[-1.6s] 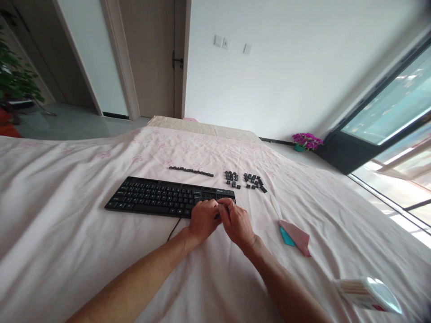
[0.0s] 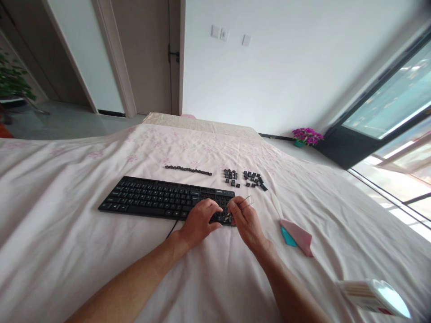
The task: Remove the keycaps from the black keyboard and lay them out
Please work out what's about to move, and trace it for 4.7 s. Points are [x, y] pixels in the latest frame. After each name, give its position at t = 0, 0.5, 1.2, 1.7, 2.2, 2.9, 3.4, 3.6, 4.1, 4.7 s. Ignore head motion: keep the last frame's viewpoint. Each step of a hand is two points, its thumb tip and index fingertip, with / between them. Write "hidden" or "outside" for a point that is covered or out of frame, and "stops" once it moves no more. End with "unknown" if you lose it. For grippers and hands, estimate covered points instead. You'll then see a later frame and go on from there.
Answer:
wire keycap puller: [239, 204] [226, 215] [236, 215] [231, 204] [234, 202] [227, 202] [236, 204] [240, 205] [251, 208] [244, 217]
wide black keycap: hidden hidden hidden hidden hidden [221, 204] [242, 193] [248, 189] stops
left hand: [219, 223]/[223, 213] [222, 221]/[221, 215] [226, 222]/[223, 218] [224, 215]/[225, 217] [224, 213]/[226, 209] [219, 211]/[219, 194] [216, 208]/[223, 202] [216, 208]/[223, 205] [217, 213]/[227, 210] [219, 216]/[227, 215]
right hand: [231, 203]/[229, 209] [216, 215]/[218, 221] [229, 215]/[226, 218] [226, 202]/[227, 216] [232, 199]/[226, 213] [226, 210]/[227, 210] unknown

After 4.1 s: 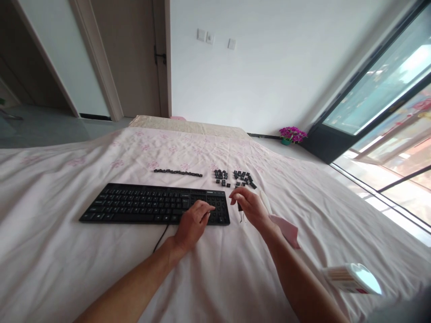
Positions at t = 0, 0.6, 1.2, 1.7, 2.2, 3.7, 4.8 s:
wire keycap puller: [240, 206] [233, 216] [238, 219] [233, 219] hidden [222, 210] hidden
small black keycap: hidden hidden hidden hidden hidden [216, 206] [246, 190]
left hand: [207, 213]/[216, 211] [210, 217]/[218, 215] [211, 217]/[217, 216] [210, 218]/[217, 215] [219, 224]/[220, 218] [213, 210]/[220, 202] [213, 210]/[221, 205]
right hand: [235, 192]/[230, 199] [231, 210]/[236, 211] [238, 210]/[233, 218] [230, 211]/[223, 218] [223, 209]/[221, 218] [222, 223]/[222, 219] [249, 189]/[247, 188]

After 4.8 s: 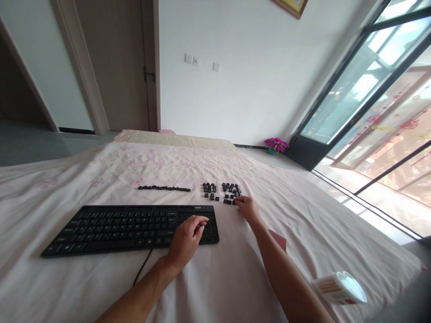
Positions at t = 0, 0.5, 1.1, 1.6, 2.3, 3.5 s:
left hand: [201, 228]/[208, 222] [196, 221]/[201, 215] [132, 212]/[135, 207] [134, 213]/[139, 208] [135, 214]/[139, 208] [98, 208]/[101, 199]
right hand: [237, 202]/[236, 200] [240, 201]/[239, 199] [247, 198]/[247, 196] unknown

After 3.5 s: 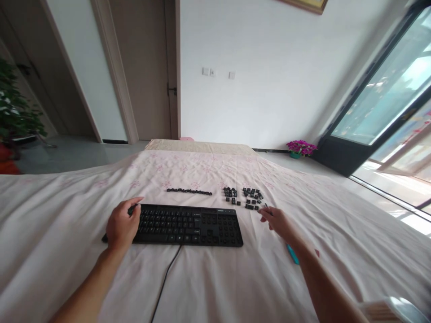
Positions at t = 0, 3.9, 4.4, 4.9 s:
clear tub of cotton swabs: [389, 312] hidden [299, 203] [295, 204]

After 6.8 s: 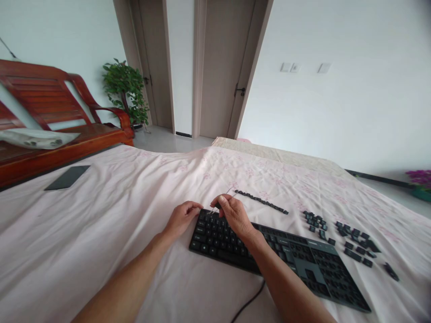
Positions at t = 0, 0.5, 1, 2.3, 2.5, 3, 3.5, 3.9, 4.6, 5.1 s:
wire keycap puller: [220, 204] [210, 207] [210, 201] [207, 208] [211, 207] [221, 217] [206, 207] hidden hidden [225, 197]
small black keycap: hidden hidden hidden hidden hidden [198, 209] [200, 207] [230, 192] stops
left hand: [199, 209]/[203, 208] [200, 211]/[204, 210] [199, 212]/[203, 214] [203, 216]/[204, 219] [203, 217]/[207, 218] [202, 212]/[203, 209] [203, 210]/[202, 196] [200, 208]/[202, 199] [200, 209]/[205, 205] [200, 208]/[205, 205]
right hand: [219, 196]/[211, 205] [207, 199]/[202, 209] [204, 198]/[200, 212] [202, 206]/[198, 217] [207, 203]/[200, 216] [209, 212]/[200, 210] [205, 208]/[203, 209] [233, 192]/[232, 193] [234, 192]/[233, 195] [222, 189]/[219, 197]

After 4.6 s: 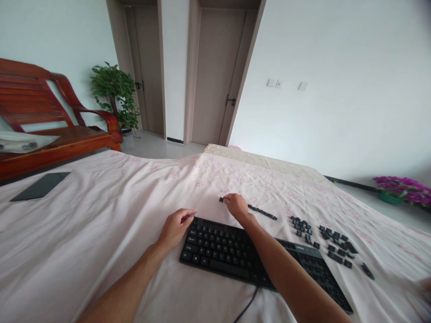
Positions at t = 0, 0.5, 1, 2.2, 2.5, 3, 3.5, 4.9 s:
wire keycap puller: hidden [217, 204] [205, 214] hidden hidden [203, 210] hidden [221, 210]
small black keycap: hidden hidden hidden hidden hidden [193, 215] [214, 206] hidden
left hand: [192, 217]/[197, 213] [191, 216]/[197, 213] [192, 217]/[197, 216] [200, 223]/[201, 221] [198, 220]/[200, 218] [196, 218]/[191, 200] [196, 221]/[195, 201] [195, 218]/[202, 214]
right hand: [226, 199]/[225, 202] [214, 196]/[211, 204] [197, 212]/[197, 220] [205, 218]/[198, 228] [211, 220]/[202, 228] [200, 209]/[199, 213] [214, 206]/[213, 205] [215, 200]/[211, 210]

